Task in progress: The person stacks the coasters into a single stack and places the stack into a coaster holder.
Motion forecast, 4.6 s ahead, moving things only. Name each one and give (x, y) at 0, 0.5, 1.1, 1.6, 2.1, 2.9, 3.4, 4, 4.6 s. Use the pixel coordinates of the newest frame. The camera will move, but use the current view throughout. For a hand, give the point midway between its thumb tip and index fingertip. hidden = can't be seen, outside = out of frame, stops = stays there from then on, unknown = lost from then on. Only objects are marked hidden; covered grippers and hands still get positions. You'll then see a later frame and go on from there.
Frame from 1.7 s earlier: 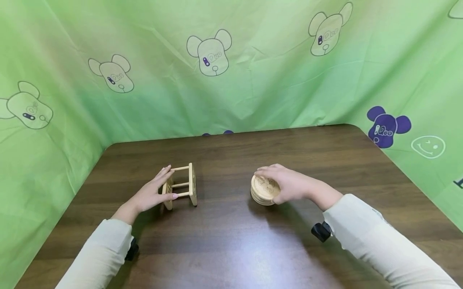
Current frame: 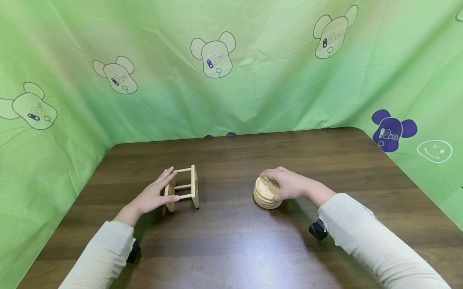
right hand: (279, 186) (280, 188) (279, 182) (286, 182) (289, 184) (289, 185) (289, 185) (290, 185) (290, 188)

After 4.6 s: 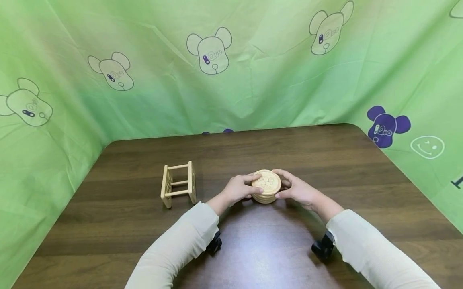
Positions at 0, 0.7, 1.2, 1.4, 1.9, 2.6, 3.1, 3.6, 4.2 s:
round wooden coaster: (266, 181) (262, 179) (260, 179) (259, 176) (249, 171) (223, 169) (202, 166) (186, 161) (174, 165)
stack of round wooden coasters: (265, 188) (262, 186) (261, 184) (261, 180) (252, 175) (227, 172) (207, 169) (192, 164) (181, 166)
left hand: (275, 183) (270, 180) (268, 178) (267, 175) (256, 170) (231, 167) (211, 163) (195, 160) (185, 163)
right hand: (286, 184) (282, 184) (280, 183) (279, 180) (268, 174) (243, 170) (222, 166) (205, 162) (194, 163)

